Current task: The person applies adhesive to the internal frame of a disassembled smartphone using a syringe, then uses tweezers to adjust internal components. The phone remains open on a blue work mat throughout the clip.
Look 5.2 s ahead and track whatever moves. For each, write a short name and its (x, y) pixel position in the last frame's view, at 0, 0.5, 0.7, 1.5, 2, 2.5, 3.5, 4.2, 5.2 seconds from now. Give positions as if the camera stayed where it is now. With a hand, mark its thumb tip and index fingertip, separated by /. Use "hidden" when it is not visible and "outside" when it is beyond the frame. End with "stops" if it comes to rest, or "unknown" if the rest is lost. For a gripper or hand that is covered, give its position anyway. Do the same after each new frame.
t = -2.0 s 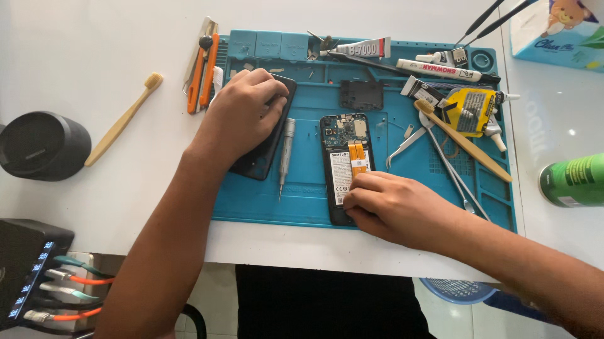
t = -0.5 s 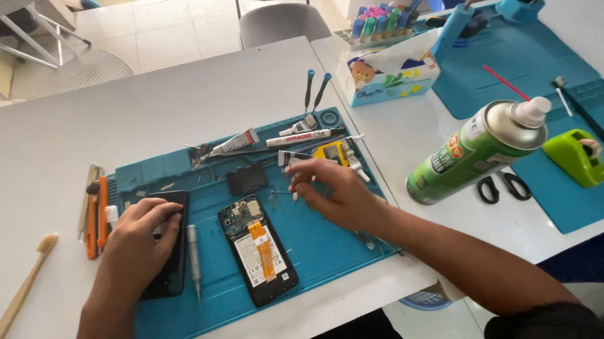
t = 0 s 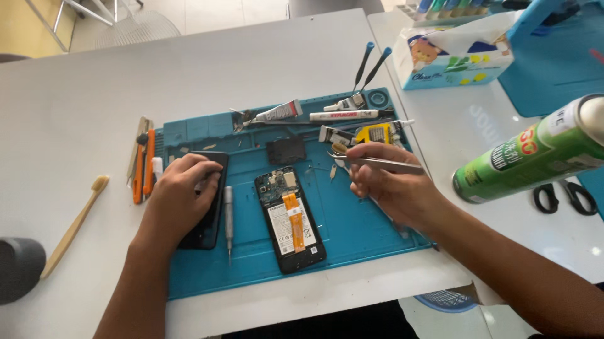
curved metal tweezers: (380, 163) (327, 242) (318, 250) (313, 248) (349, 172) (348, 173) (313, 257) (315, 245) (351, 174)
right hand: (364, 174)/(349, 152) (319, 251)/(306, 248) (318, 256)/(307, 250) (312, 252)/(303, 251) (340, 179)/(338, 175) (340, 176)/(336, 172) (313, 259)/(302, 260) (314, 251)/(304, 252) (344, 180)/(337, 177)

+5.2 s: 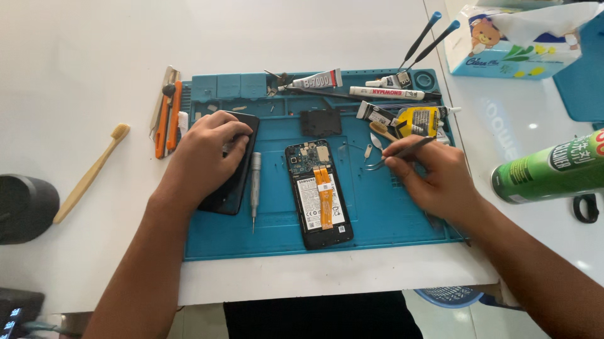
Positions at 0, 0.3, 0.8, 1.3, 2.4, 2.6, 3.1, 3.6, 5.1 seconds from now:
curved metal tweezers: (403, 152) (380, 205) (377, 198) (392, 187) (384, 212) (383, 213) (383, 208) (404, 147) (369, 222)
left hand: (245, 140)/(251, 131) (247, 139)/(251, 130) (271, 156)/(280, 152) (298, 209)/(305, 180) (341, 274)/(346, 234) (341, 275)/(345, 234) (342, 275)/(344, 238) (343, 282)/(345, 242) (320, 271)/(321, 242)
right hand: (391, 158)/(382, 154) (370, 210)/(360, 208) (373, 201)/(363, 202) (380, 208)/(377, 192) (374, 228)/(370, 212) (372, 228)/(370, 213) (372, 224)/(372, 212) (385, 167)/(390, 153) (357, 237)/(353, 222)

